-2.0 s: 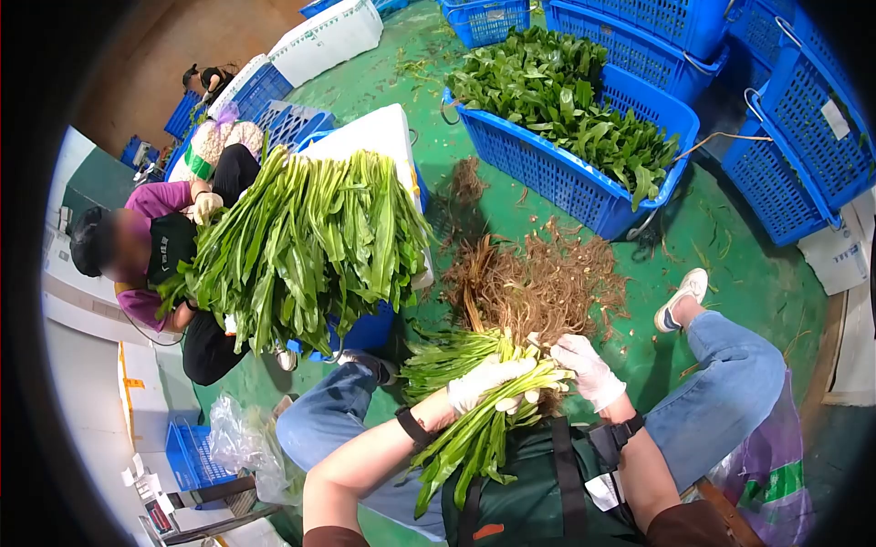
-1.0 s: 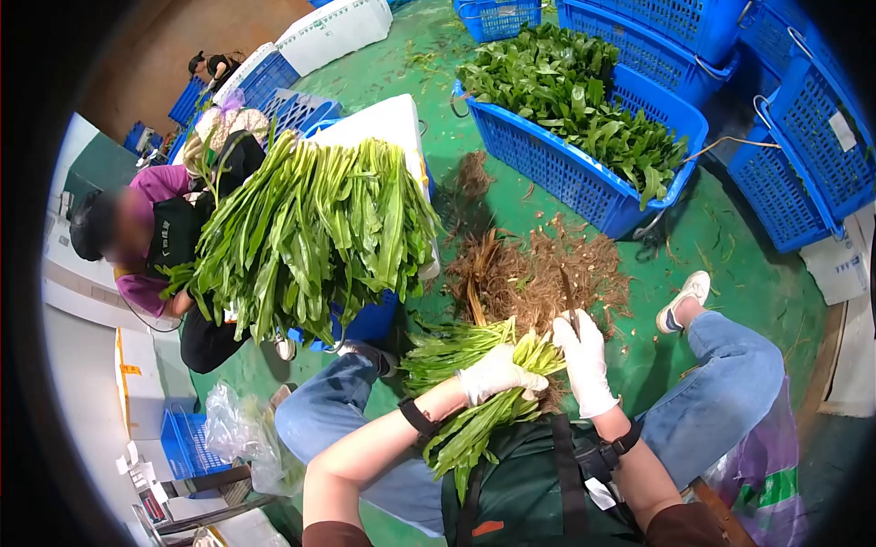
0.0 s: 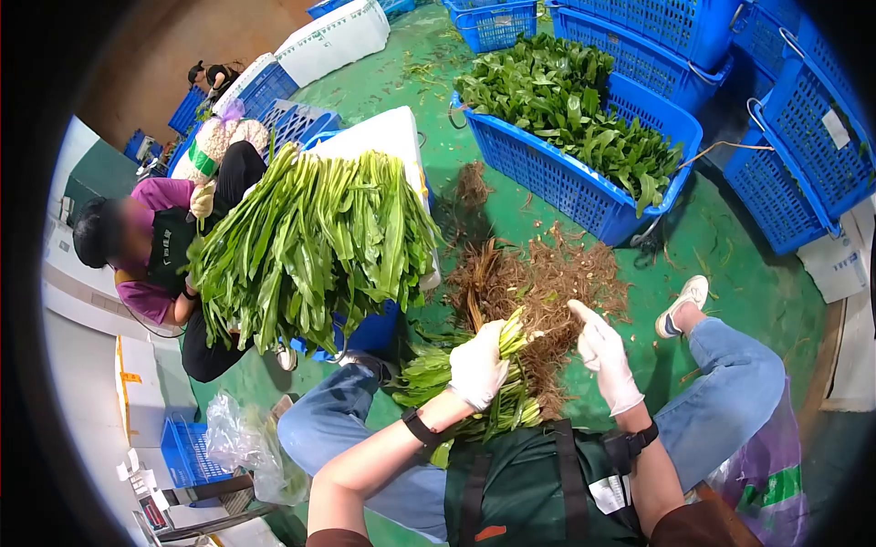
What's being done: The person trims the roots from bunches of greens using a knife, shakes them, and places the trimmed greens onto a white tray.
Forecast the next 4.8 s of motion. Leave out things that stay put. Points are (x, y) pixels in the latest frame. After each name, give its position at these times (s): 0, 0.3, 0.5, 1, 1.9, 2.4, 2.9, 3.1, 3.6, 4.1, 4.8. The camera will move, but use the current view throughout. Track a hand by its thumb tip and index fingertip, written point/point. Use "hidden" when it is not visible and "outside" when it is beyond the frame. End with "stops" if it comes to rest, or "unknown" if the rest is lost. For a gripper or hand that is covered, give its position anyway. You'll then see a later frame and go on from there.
small knife: (575, 316) (562, 323) (554, 327) (533, 339) (540, 357) (538, 366) (538, 348) (536, 348) (531, 343) (527, 339) hidden
bunch of long leafy greens: (468, 376) (463, 371) (471, 373) (469, 379) (490, 402) (484, 402) (486, 399) (486, 396) (475, 381) (488, 403) (174, 268)
left hand: (504, 356)/(504, 324) (500, 356)/(507, 326) (501, 352)/(503, 321) (514, 359)/(508, 331) (524, 363)/(539, 374) (529, 376)/(532, 383) (528, 372)/(537, 378) (531, 370)/(535, 377) (491, 326)/(516, 316) (519, 358)/(531, 358) (197, 180)/(192, 165)
right hand: (584, 331)/(577, 309) (552, 348)/(557, 312) (593, 325)/(591, 303) (550, 349)/(546, 329) (558, 365)/(542, 330) (553, 366)/(540, 350) (556, 352)/(539, 329) (551, 352)/(535, 335) (571, 339)/(564, 306) (541, 352)/(535, 321) (618, 304)/(604, 298)

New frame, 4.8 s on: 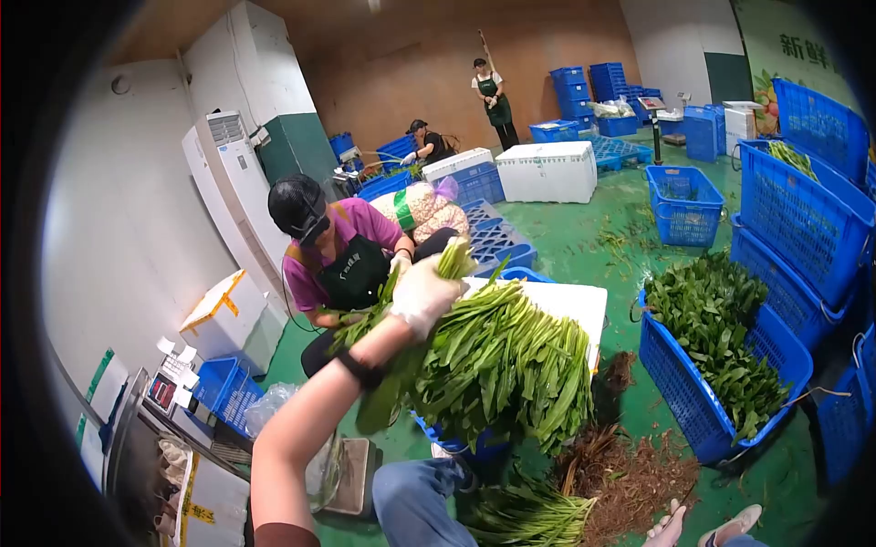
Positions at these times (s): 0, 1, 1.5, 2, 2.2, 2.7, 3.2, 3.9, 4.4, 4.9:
small knife: hidden (685, 491) (689, 495) (672, 496) (670, 496) (665, 499) (662, 495) (658, 487) (633, 504) (638, 518)
bunch of long leafy greens: (400, 321) (447, 313) (447, 313) (447, 313) hidden hidden hidden hidden hidden hidden
bunch of long leafy greens: hidden hidden hidden (532, 483) (531, 486) (526, 513) (544, 530) (559, 533) (554, 533) (550, 508)
left hand: (468, 287)/(463, 269) (633, 421)/(638, 406) (588, 455)/(588, 452) (590, 463)/(593, 459) (594, 493)/(598, 474) (567, 514)/(574, 496) (610, 515)/(612, 520) (618, 522)/(619, 525) (622, 508)/(619, 516) (616, 509)/(618, 502)
right hand: (684, 507)/(676, 501) (686, 499)/(673, 494) (691, 501)/(680, 494) (676, 502)/(662, 497) (674, 503)/(660, 498) (669, 505)/(655, 500) (651, 498)/(650, 487) (649, 504)/(653, 498) (629, 518)/(636, 512) (642, 521)/(641, 524)

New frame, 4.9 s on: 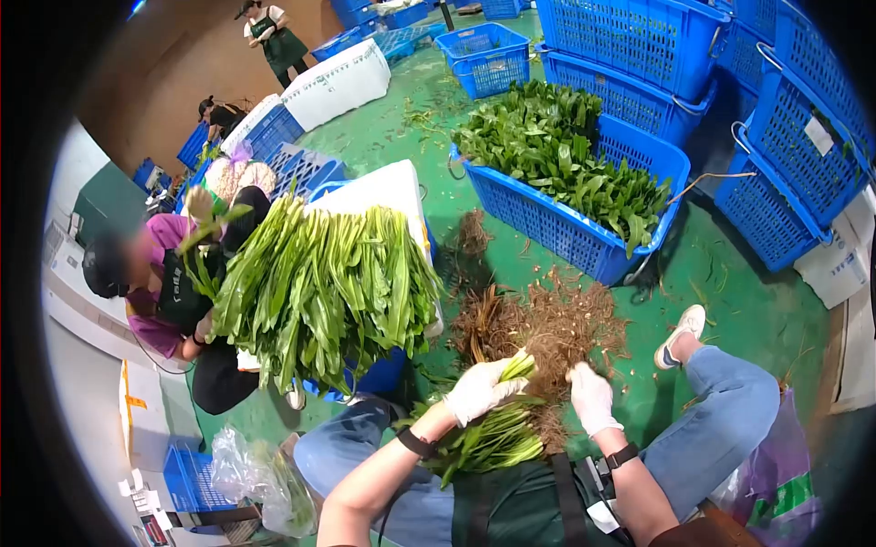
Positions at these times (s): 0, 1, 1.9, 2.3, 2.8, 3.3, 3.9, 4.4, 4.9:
small knife: (568, 372) (542, 377) hidden hidden hidden hidden hidden hidden hidden
bunch of long leafy greens: (472, 403) (445, 402) (258, 263) (266, 279) (240, 288) (240, 288) (240, 288) hidden hidden
bunch of long leafy greens: hidden hidden hidden hidden hidden (469, 395) (469, 397) (496, 388) (518, 418)
left hand: (526, 381)/(526, 370) (509, 388)/(508, 384) (284, 197)/(259, 190) (312, 225)/(279, 212) (341, 213)/(325, 166) (490, 396)/(492, 375) (493, 395)/(488, 377) (513, 366)/(518, 345) (540, 403)/(542, 374)
right hand: (574, 373)/(576, 377) (558, 385)/(555, 381) (552, 384)/(551, 383) (542, 381)/(544, 379) (556, 377)/(560, 377) (557, 368)/(560, 366) (554, 365)/(557, 361) (576, 361)/(573, 350) (552, 367)/(555, 357)

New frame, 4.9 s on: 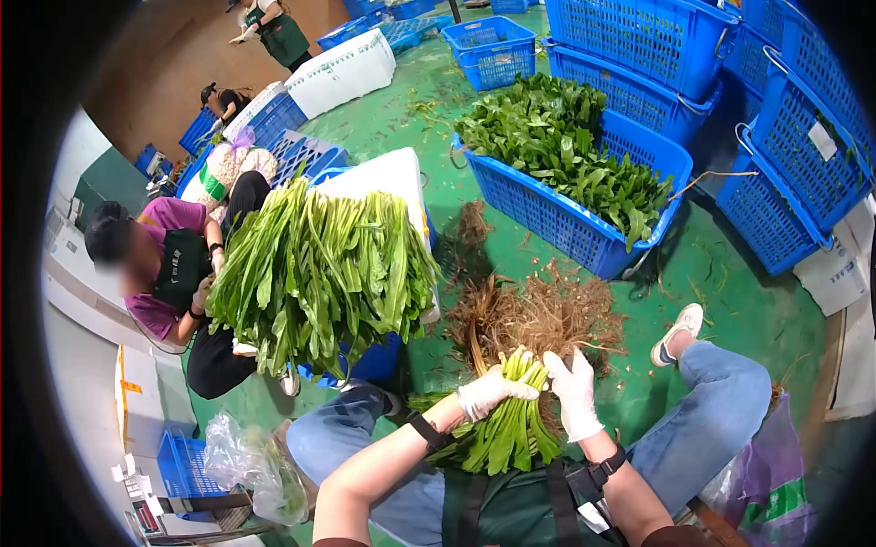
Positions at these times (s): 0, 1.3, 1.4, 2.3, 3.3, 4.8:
bunch of long leafy greens: (512, 408) (496, 408) (496, 409) (497, 397) (492, 420) (449, 407)
left hand: (535, 393)/(538, 365) (521, 365)/(526, 363) (523, 368)/(528, 362) (518, 360)/(529, 351) (529, 392)/(543, 397) (526, 388)/(505, 390)
right hand: (548, 356)/(551, 347) (547, 378)/(546, 371) (548, 376)/(548, 373) (551, 364)/(551, 358) (552, 375)/(554, 370) (529, 381)/(530, 357)

